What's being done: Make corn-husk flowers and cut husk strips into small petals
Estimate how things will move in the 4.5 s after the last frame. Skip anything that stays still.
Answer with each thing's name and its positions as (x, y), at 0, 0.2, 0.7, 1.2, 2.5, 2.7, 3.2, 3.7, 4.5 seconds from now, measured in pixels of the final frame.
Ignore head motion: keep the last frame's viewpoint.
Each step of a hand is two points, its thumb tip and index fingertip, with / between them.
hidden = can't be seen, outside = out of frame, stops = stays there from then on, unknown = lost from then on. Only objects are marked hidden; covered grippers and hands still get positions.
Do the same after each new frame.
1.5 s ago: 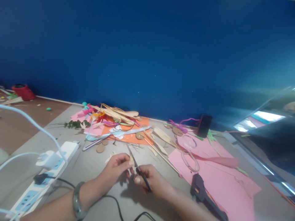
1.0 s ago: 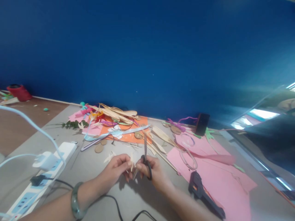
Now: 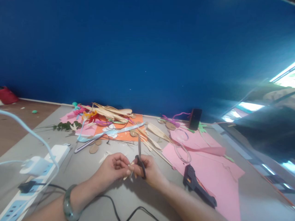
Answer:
black-handled scissors: (140, 157) (140, 157) (131, 164) (130, 165) (131, 164) (135, 157) (133, 161) (129, 164) (130, 165)
small corn-husk petal piece: (128, 171) (128, 171) (126, 164) (125, 163) (124, 161) (125, 164) (125, 163) stops
left hand: (132, 172)/(128, 166) (132, 172)/(130, 167) (125, 156)/(124, 157) (125, 155)/(123, 158) (124, 155)/(121, 158) (125, 158)/(120, 161) (126, 160)/(121, 162) (124, 155)/(122, 155) (124, 154)/(121, 158)
right hand: (128, 168)/(133, 168) (128, 167)/(134, 168) (128, 174)/(128, 174) (126, 175)/(128, 179) (127, 173)/(136, 182) (129, 169)/(134, 174) (128, 170)/(134, 175) (126, 175)/(129, 179) (124, 178)/(134, 181)

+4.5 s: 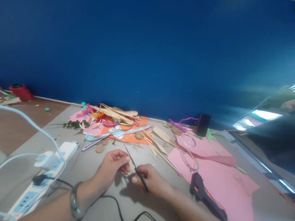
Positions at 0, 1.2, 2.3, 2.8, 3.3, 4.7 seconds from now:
black-handled scissors: (136, 168) (151, 153) (150, 152) (149, 152) (149, 152) (154, 151)
left hand: (130, 156)/(127, 160) (103, 154)/(103, 157) (102, 161)/(106, 158) (101, 156)/(105, 156) unknown
right hand: (130, 180)/(140, 184) (143, 156)/(144, 167) (143, 156)/(143, 166) (142, 156)/(142, 165) (143, 155)/(143, 166) (147, 153)/(147, 164)

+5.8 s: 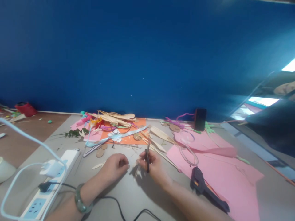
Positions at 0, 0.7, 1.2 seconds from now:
left hand: (127, 166)/(128, 167) (122, 161)/(124, 161) (124, 161)/(125, 160)

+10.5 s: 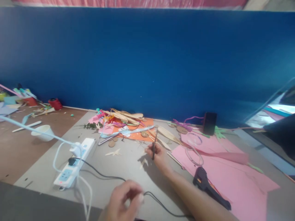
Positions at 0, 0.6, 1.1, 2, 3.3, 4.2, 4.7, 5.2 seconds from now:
black-handled scissors: (154, 144) (153, 147) (152, 148) (142, 155) stops
small corn-husk petal piece: hidden (142, 158) (142, 156) (137, 149) stops
left hand: (145, 194)/(149, 191) (142, 159)/(142, 154) (144, 158)/(140, 157) (138, 146)/(135, 148) stops
right hand: (146, 149)/(149, 148) (143, 152)/(146, 153) (144, 151)/(146, 153) (138, 161)/(142, 169) (138, 159)/(144, 169) (137, 160)/(141, 169) (137, 161)/(143, 170) (137, 159)/(144, 170)

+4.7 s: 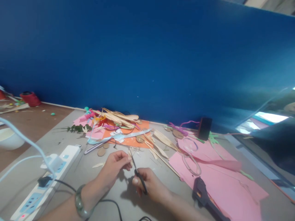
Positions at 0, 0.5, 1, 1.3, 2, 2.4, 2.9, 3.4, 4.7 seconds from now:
black-handled scissors: (136, 169) (136, 170) (137, 170) (137, 170) (148, 158) (152, 159) (148, 161) hidden (137, 170)
small corn-husk petal piece: (130, 161) (131, 161) (131, 161) (131, 162) (136, 168) (138, 176) (138, 173) (133, 163) (130, 161)
left hand: (132, 156)/(129, 161) (132, 157)/(129, 160) (132, 157)/(128, 160) (132, 159)/(129, 161) (137, 164)/(134, 169) (140, 173)/(139, 181) (141, 172)/(137, 173) (134, 159)/(133, 162) (132, 158)/(130, 161)
right hand: (131, 179)/(138, 187) (132, 177)/(140, 188) (132, 178)/(141, 188) (131, 180)/(138, 187) (139, 167)/(139, 171) (143, 170)/(138, 169) (138, 169)/(141, 172) unknown

